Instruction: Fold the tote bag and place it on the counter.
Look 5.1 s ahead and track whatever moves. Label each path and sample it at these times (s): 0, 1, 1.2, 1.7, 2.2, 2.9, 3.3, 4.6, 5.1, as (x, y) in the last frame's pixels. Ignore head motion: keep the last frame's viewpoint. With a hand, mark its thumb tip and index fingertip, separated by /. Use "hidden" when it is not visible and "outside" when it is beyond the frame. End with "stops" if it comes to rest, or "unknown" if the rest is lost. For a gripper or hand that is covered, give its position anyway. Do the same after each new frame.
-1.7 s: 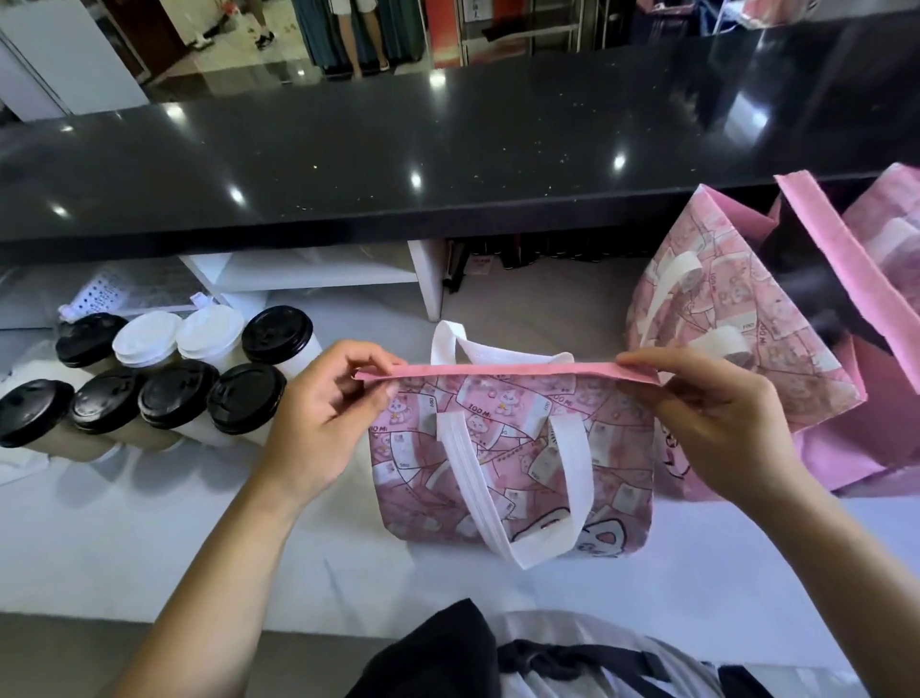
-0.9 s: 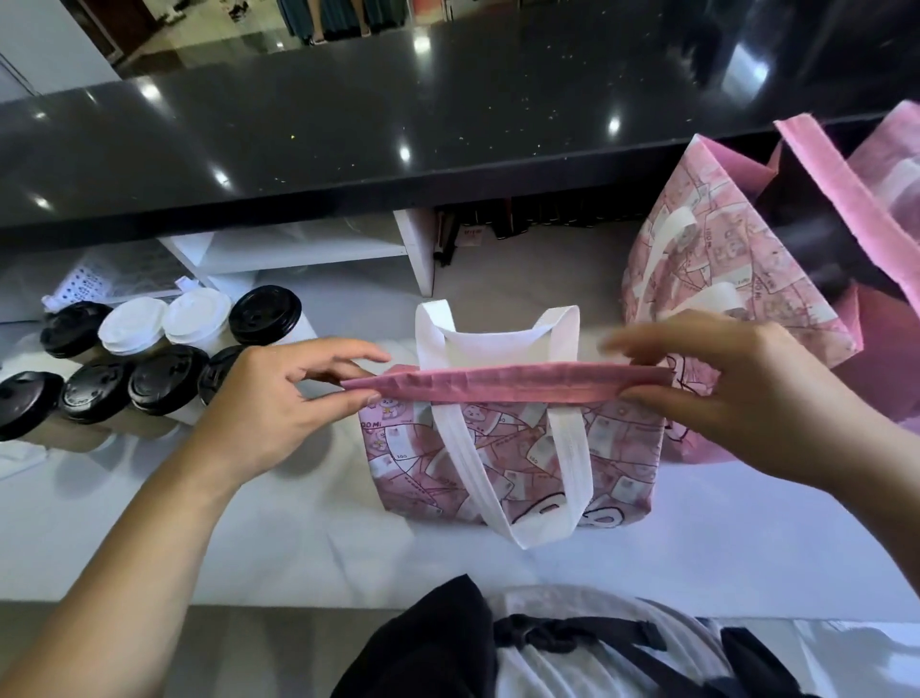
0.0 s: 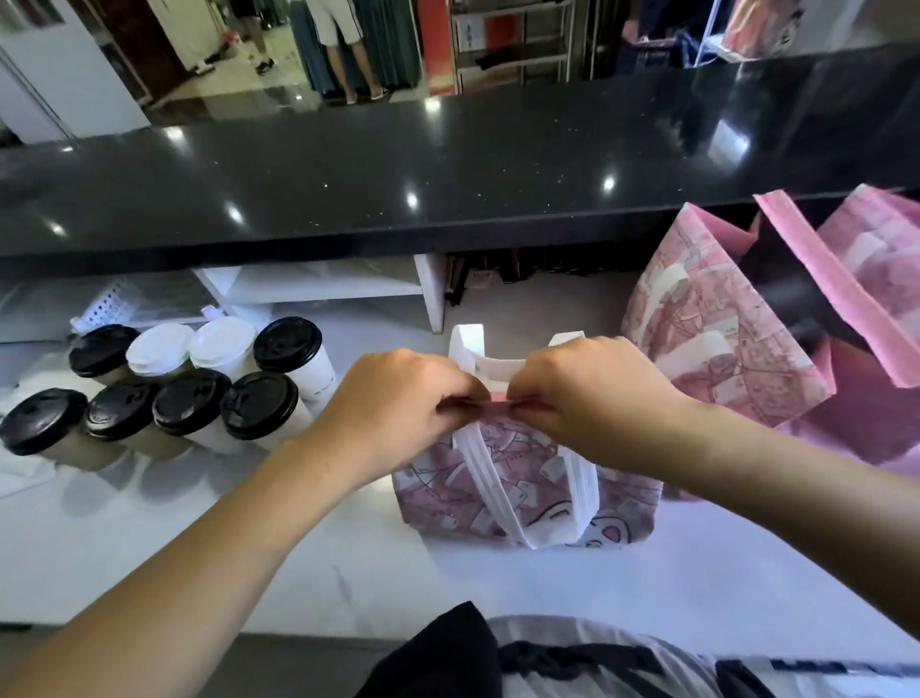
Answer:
pink cat-print tote bag: (525, 472) (505, 474) (507, 467) (513, 468) (499, 493) (441, 498) (481, 483) (703, 88) (695, 103)
left hand: (491, 410)/(501, 397) (372, 419)/(383, 400) (367, 414)/(380, 388) (373, 425)/(383, 411) (353, 444)/(348, 402) (378, 362)/(402, 352) (398, 351)/(410, 346) outside (888, 107)/(729, 74)
right hand: (494, 391)/(498, 387) (630, 435)/(610, 414) (635, 442)/(639, 400) (629, 457)/(626, 455) (572, 600)/(561, 569) outside/(397, 664) (529, 681)/(506, 611) outside (908, 32)/outside

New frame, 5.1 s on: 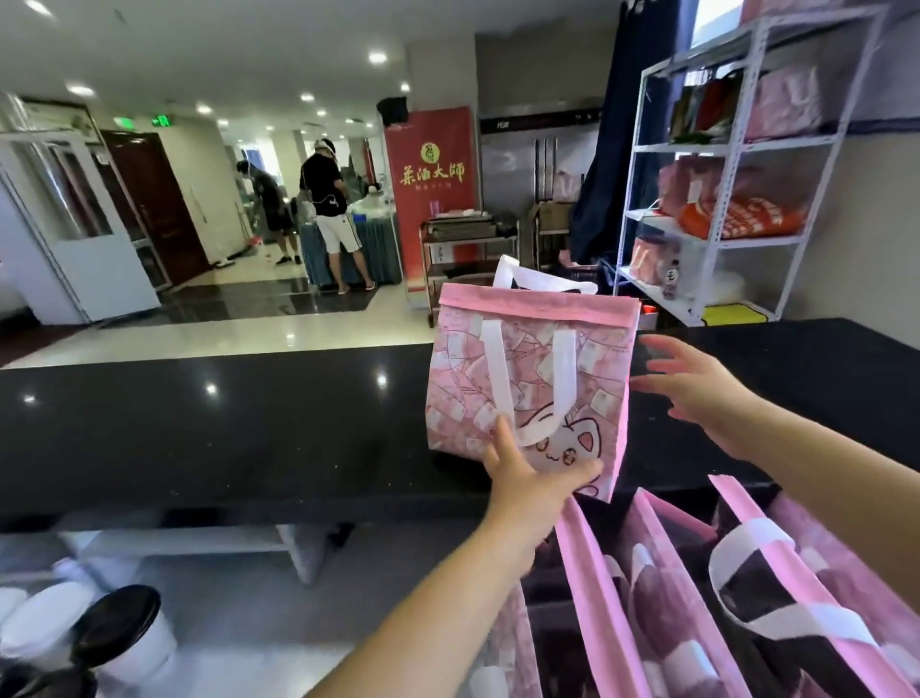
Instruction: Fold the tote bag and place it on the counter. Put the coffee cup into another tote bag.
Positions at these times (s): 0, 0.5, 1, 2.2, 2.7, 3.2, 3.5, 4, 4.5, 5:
pink cat-print tote bag: (529, 386) (550, 371) (611, 360) (793, 347) stops
pink cat-print tote bag: (553, 612) (553, 612) (553, 612) (553, 612) (553, 612) (559, 675) (560, 673) (500, 671) outside outside
left hand: (601, 460)/(506, 405) (588, 430)/(505, 362) (682, 404)/(624, 346) (889, 460)/(859, 385) (574, 652)/(518, 584) outside/(502, 692) outside/(464, 664) (365, 600)/(376, 563) outside outside
right hand: (628, 386)/(631, 343) (639, 364)/(642, 361) (756, 364)/(736, 372) outside outside/(743, 670) outside/(591, 675) (562, 693)/(583, 625) (512, 666)/(454, 601) (319, 622)/(267, 571) (185, 675)/(174, 624)

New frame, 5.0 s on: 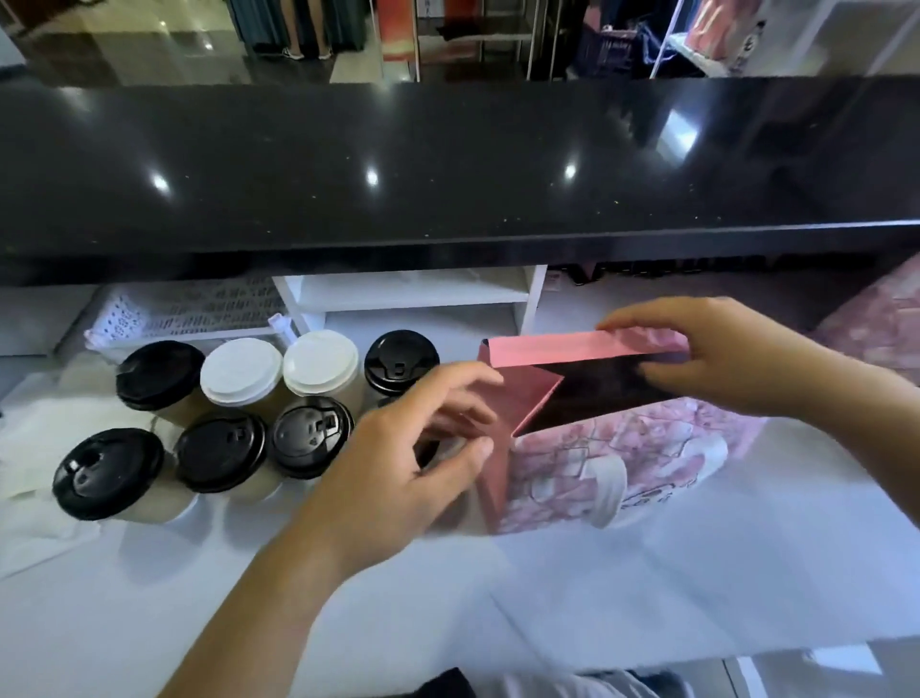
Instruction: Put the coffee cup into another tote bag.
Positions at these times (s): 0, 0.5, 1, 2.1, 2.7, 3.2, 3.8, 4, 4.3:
pink cat-print tote bag: (604, 432) (601, 435) (601, 435) (601, 435) (601, 435) (573, 425) (597, 430) (603, 424) (603, 416)
white coffee cup with black lid: (401, 364) (414, 361) (423, 297) (751, 284) (760, 275) (622, 394) (553, 426) (541, 436) (524, 443)
left hand: (488, 445)/(509, 392) (430, 388)/(437, 324) (446, 333)/(450, 220) (722, 385)/(769, 198) (592, 410)/(584, 332) (595, 491)/(578, 291) (562, 490)/(562, 296) (569, 489)/(563, 299) (569, 486)/(562, 298)
right hand: (644, 371)/(596, 334) (632, 466)/(637, 428) (661, 411)/(672, 331) outside/(780, 151) (816, 297)/(804, 171) (632, 443)/(575, 342) (566, 449)/(526, 376) (557, 458)/(512, 389) (541, 458)/(496, 403)

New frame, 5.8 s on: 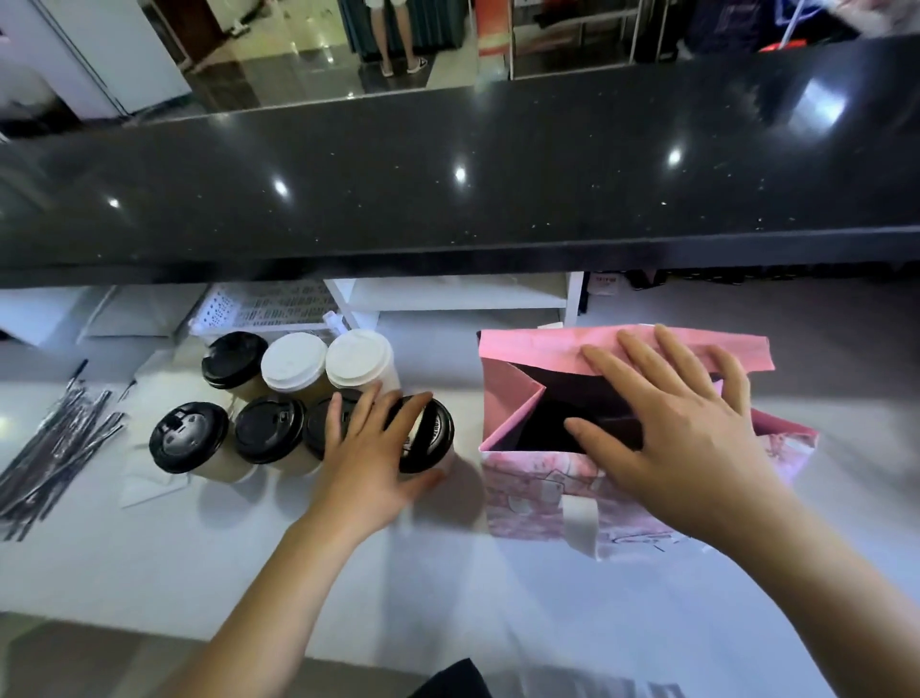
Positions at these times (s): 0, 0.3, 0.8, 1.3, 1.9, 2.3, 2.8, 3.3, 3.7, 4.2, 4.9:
pink cat-print tote bag: (611, 439) (611, 439) (611, 439) (611, 439) (611, 439) (600, 437) (600, 433) (621, 433) (621, 430) (633, 438) (501, 459)
white coffee cup with black lid: (420, 436) (418, 424) (457, 341) (618, 366) (793, 387) (789, 328) (708, 423) (651, 422) (641, 422) (640, 445) (628, 432)
left hand: (448, 468)/(427, 396) (444, 460)/(423, 388) (472, 366)/(465, 220) (599, 477)/(557, 255) (616, 415)/(673, 255) (596, 476)/(631, 339) (570, 497)/(596, 331) (573, 506)/(603, 329) (572, 506)/(599, 332) (570, 496)/(598, 328) (526, 379)/(515, 298)
right hand: (574, 420)/(589, 363) (581, 420)/(591, 361) (469, 421)/(458, 207) (665, 436)/(690, 230) outside (846, 432)/(913, 207) (699, 474)/(664, 375) (660, 447)/(625, 379) (660, 442)/(630, 391) (664, 468)/(626, 418) (568, 451)/(567, 372)

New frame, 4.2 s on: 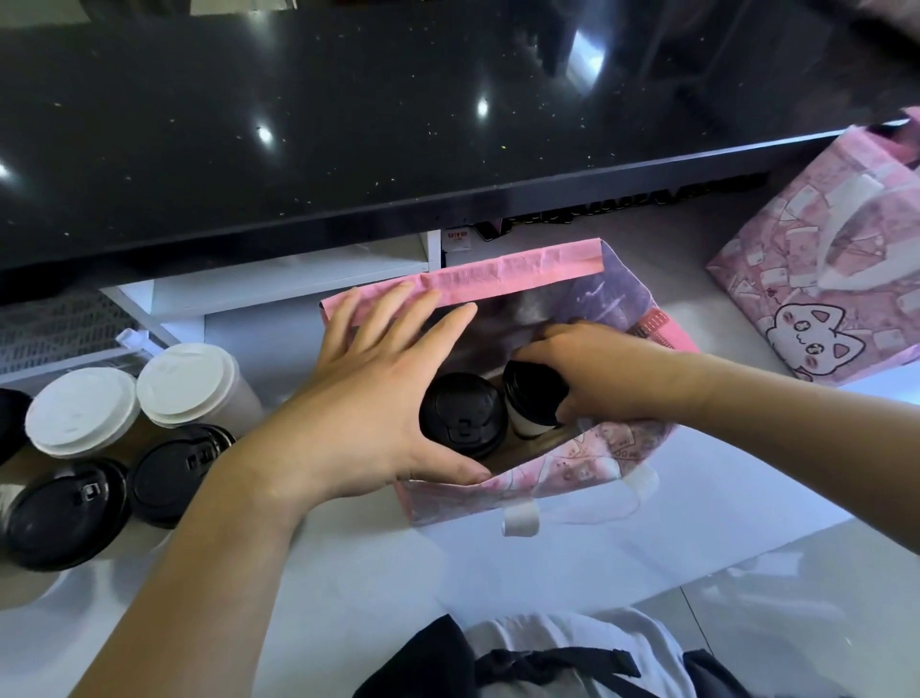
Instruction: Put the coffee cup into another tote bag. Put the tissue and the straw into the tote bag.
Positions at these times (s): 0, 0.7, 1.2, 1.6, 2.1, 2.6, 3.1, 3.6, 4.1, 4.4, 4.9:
pink cat-print tote bag: (525, 389) (359, 455) stops
left hand: (499, 478)/(480, 288) (422, 365)/(385, 271) outside outside outside outside outside outside outside outside outside
right hand: (560, 410)/(516, 371) (497, 439)/(467, 347) outside/(52, 692) outside outside/(40, 651) outside/(55, 649) outside outside outside outside outside

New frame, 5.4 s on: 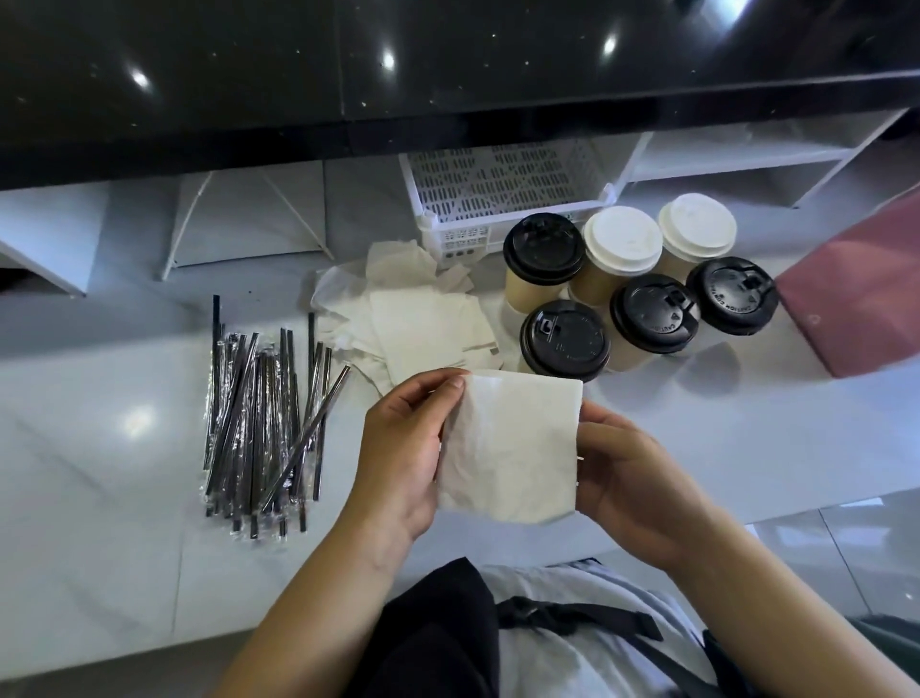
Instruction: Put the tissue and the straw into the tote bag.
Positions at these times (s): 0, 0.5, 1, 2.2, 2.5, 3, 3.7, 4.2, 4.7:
white tissue: (517, 446) (521, 426) (489, 444) (489, 445) (472, 442) (496, 439) (487, 459) (509, 480) (597, 544)
white tissue: (507, 446) (513, 426) (486, 447) (487, 448) (470, 445) (494, 442) (483, 462) (504, 483) (592, 547)
pair of wrapped black straws: hidden hidden hidden (307, 390) (406, 445) (473, 454) (479, 459) (514, 484) (638, 538)
left hand: (462, 381)/(470, 375) (462, 365)/(460, 353) (456, 438)/(455, 425) (315, 422)/(310, 414) (408, 453)/(414, 431) (481, 460)/(474, 413) (474, 459)/(473, 443) (497, 478)/(507, 462) (574, 523)/(609, 514)
right hand: (551, 436)/(515, 405) (547, 403)/(519, 407) (520, 412)/(500, 409) (531, 437)/(512, 423) (511, 434)/(491, 422) (493, 427)/(481, 424) (486, 454)/(476, 441) (521, 480)/(510, 465) (650, 540)/(628, 505)

